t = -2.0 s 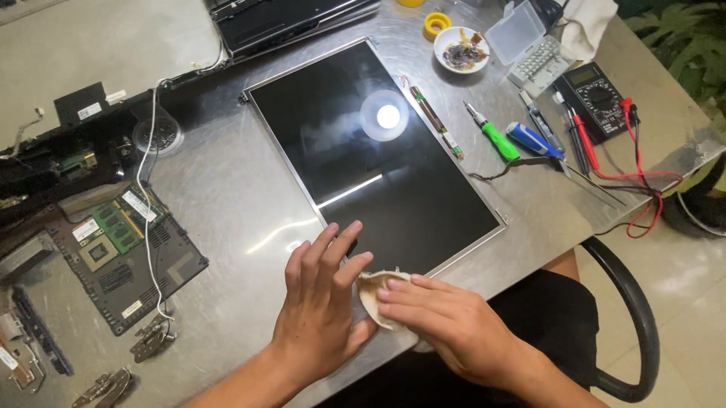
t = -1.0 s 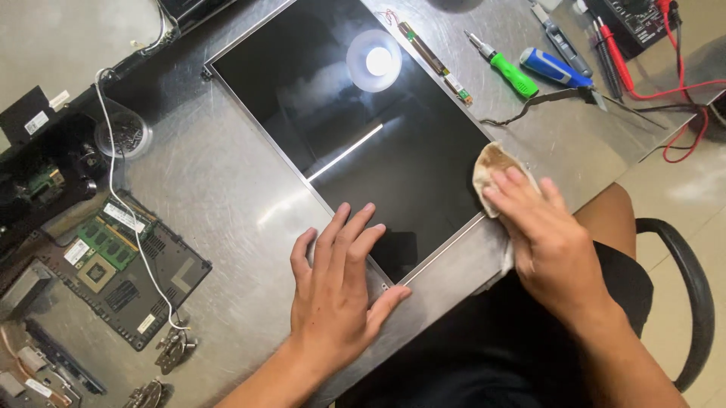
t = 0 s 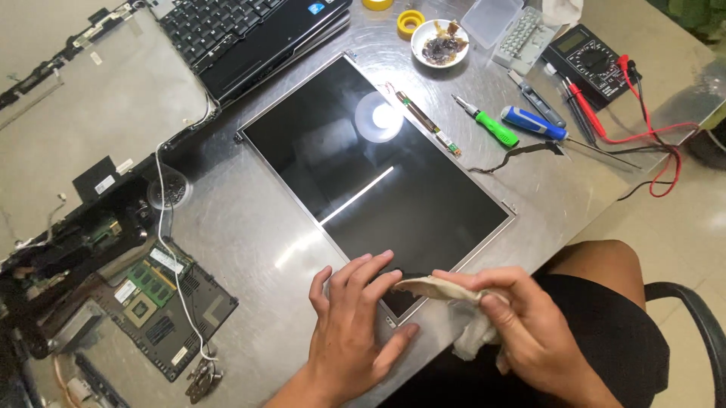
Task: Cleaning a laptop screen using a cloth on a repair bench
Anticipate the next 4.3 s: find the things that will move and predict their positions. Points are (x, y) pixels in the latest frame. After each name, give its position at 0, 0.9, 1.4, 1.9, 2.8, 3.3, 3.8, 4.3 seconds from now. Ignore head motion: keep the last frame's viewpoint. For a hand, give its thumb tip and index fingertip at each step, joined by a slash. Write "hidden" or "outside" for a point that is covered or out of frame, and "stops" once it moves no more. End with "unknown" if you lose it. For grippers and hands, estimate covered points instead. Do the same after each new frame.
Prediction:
stained white cloth: (463, 311) (620, 350) (492, 258) (438, 188) (378, 203) (364, 207) (333, 180) (419, 258)
black laptop LCD panel: (372, 185) (372, 182) (372, 182) (372, 182) (380, 178) (371, 174) (374, 173) (371, 167)
left hand: (414, 326)/(396, 277) outside (479, 367)/(481, 321) (460, 328)/(481, 320) (461, 347)/(480, 339) (463, 359)/(484, 351) (460, 368)/(482, 350) (460, 351)/(472, 327)
right hand: (481, 298)/(459, 290) (627, 272)/(618, 251) (474, 264)/(468, 242) (379, 197)/(386, 164) (314, 217)/(322, 194) (324, 216)/(318, 212) (294, 184)/(305, 190) (391, 290)/(381, 283)

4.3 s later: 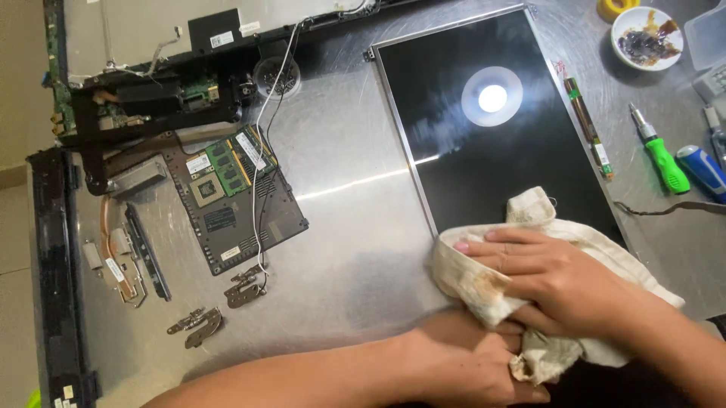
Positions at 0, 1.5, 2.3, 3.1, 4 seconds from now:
stained white cloth: (542, 278) (561, 227) (494, 147) (620, 310) (574, 346)
black laptop LCD panel: (497, 153) (486, 177) (488, 167) (495, 161) (484, 163)
left hand: (539, 392)/(558, 372) (519, 400)/outside outside/(550, 401) (564, 363)/(596, 345) (491, 374)/(560, 270)
right hand: (495, 297)/(475, 282) (498, 195)/(526, 178) (421, 139)/(442, 118) (624, 324)/(633, 297) (545, 372)/(550, 364)

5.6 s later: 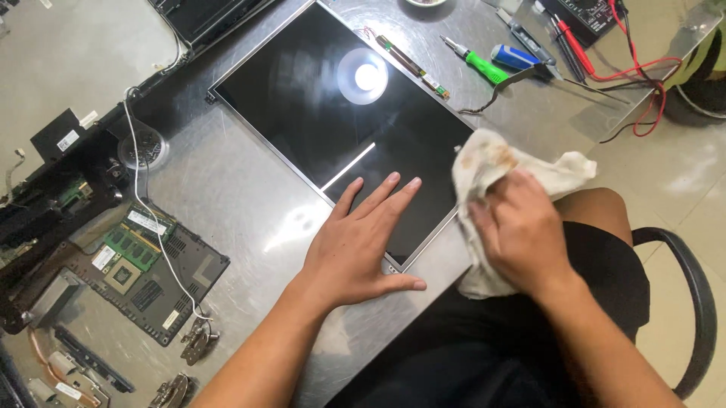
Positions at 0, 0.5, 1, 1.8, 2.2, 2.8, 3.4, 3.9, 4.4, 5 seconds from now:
stained white cloth: (501, 198) (500, 196) (484, 247) (436, 255) (435, 257) (468, 224) (482, 201) (449, 226) (383, 177) (336, 178)
black laptop LCD panel: (354, 134) (359, 131) (376, 149) (375, 144) (375, 151) (378, 153) (381, 150) (370, 146) (368, 150) (379, 149)
left hand: (428, 294)/(416, 184) (429, 288)/(413, 182) (405, 231)/(394, 175) (385, 210)/(375, 163) (379, 211)/(375, 166) (375, 207)/(375, 166) (376, 208)/(372, 164) (458, 340)/(428, 323) (447, 328)/(434, 321) (430, 316)/(451, 312)
right hand: (469, 208)/(477, 202) (465, 201)/(473, 192) (468, 270)/(474, 265) (435, 269)/(418, 247) (418, 267)/(417, 255) (460, 215)/(461, 206) (457, 190)/(475, 186) (414, 228)/(433, 220) (324, 139)/(314, 125) (274, 182)/(254, 139)

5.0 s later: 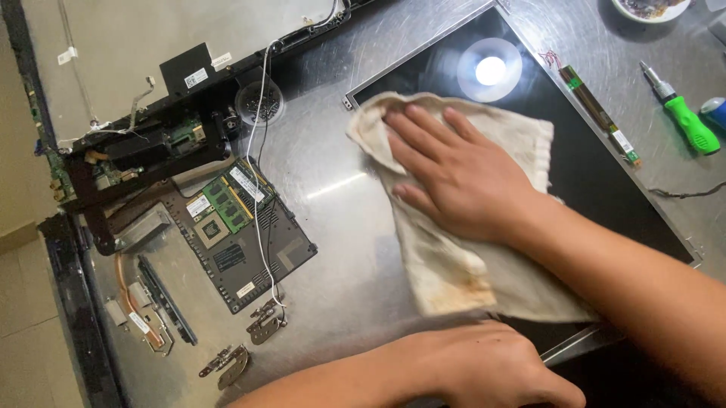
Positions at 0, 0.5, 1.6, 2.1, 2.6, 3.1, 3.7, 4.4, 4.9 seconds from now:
stained white cloth: (465, 206) (463, 221) (497, 140) (582, 277) (561, 264) (579, 289) (573, 300) (615, 323) (604, 272)
black laptop LCD panel: (516, 181) (514, 186) (504, 184) (499, 180) (493, 188) (489, 188) (500, 188) (516, 192) (511, 196)
left hand: (523, 396)/(551, 403) (534, 405)/(550, 405) outside/(542, 407) outside outside (525, 399)/(553, 397) outside outside outside
right hand: (395, 190)/(385, 132) (388, 204)/(376, 143) (431, 102)/(443, 55) (525, 293)/(512, 243) (500, 260)/(494, 207) (574, 295)/(572, 272) (543, 344)/(530, 293) (612, 347)/(604, 318) (521, 258)/(516, 222)

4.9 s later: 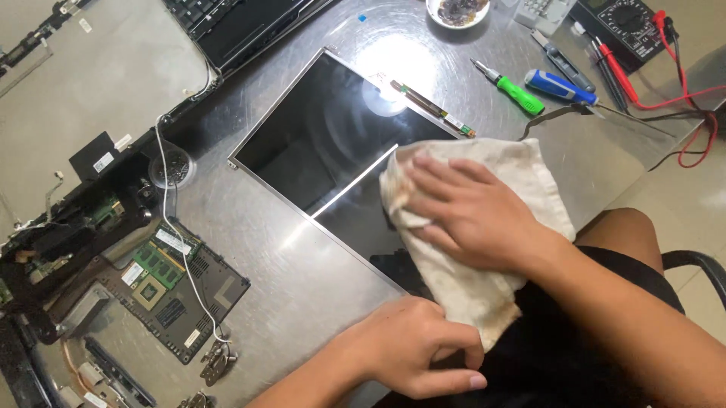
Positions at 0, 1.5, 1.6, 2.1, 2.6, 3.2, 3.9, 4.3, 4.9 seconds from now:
stained white cloth: (476, 227) (340, 151) (334, 183) (332, 205) (391, 232) (504, 274) (486, 289) (489, 262) (485, 257)
black laptop LCD panel: (383, 187) (387, 180) (386, 182) (384, 184) (377, 187) (385, 183) stops
left hand: (481, 381)/(468, 368) (436, 345)/(464, 335) (439, 345)/(476, 334) (454, 345)/(472, 342) (469, 379)/(463, 372) (479, 382)/(445, 369) (463, 382)/(433, 365) (466, 379)/(434, 365) (467, 384)/(439, 369)
right hand: (412, 235)/(403, 207) (256, 140)/(265, 100) (255, 176)/(263, 147) (256, 210)/(246, 192) (355, 270)/(326, 249) (503, 291)/(500, 269) (502, 317)/(492, 299) (489, 303)/(482, 284) (461, 307)/(440, 287)

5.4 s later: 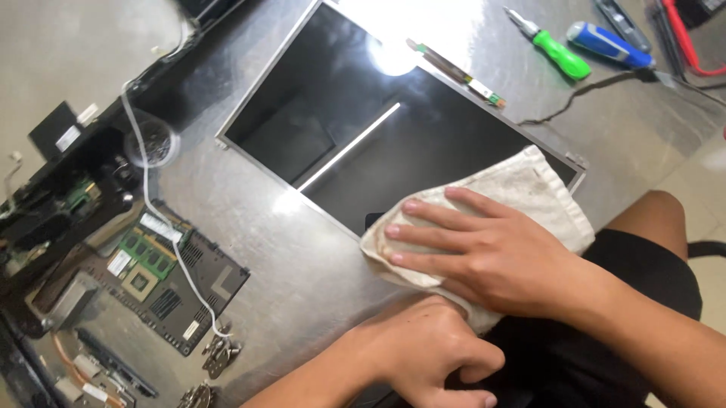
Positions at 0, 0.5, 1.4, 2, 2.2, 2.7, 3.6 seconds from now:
stained white cloth: (485, 232) (368, 185) (423, 212) (537, 229) (513, 256) (506, 222) (382, 155)
black laptop LCD panel: (397, 164) (399, 162) (395, 164) (400, 170) (401, 172) (404, 178) (397, 169)
left hand: (492, 399)/(458, 376) (455, 379)/(456, 377) (487, 388)/(456, 376) (496, 386)/(462, 377) (497, 389)/(462, 381) (497, 391)/(461, 381) (492, 386)/(461, 370)
right hand: (435, 277)/(389, 257) (285, 192)/(248, 156) (353, 240)/(326, 186) (505, 243)/(498, 206) (505, 279)/(477, 247) (441, 230)/(419, 182) (285, 125)/(314, 83)

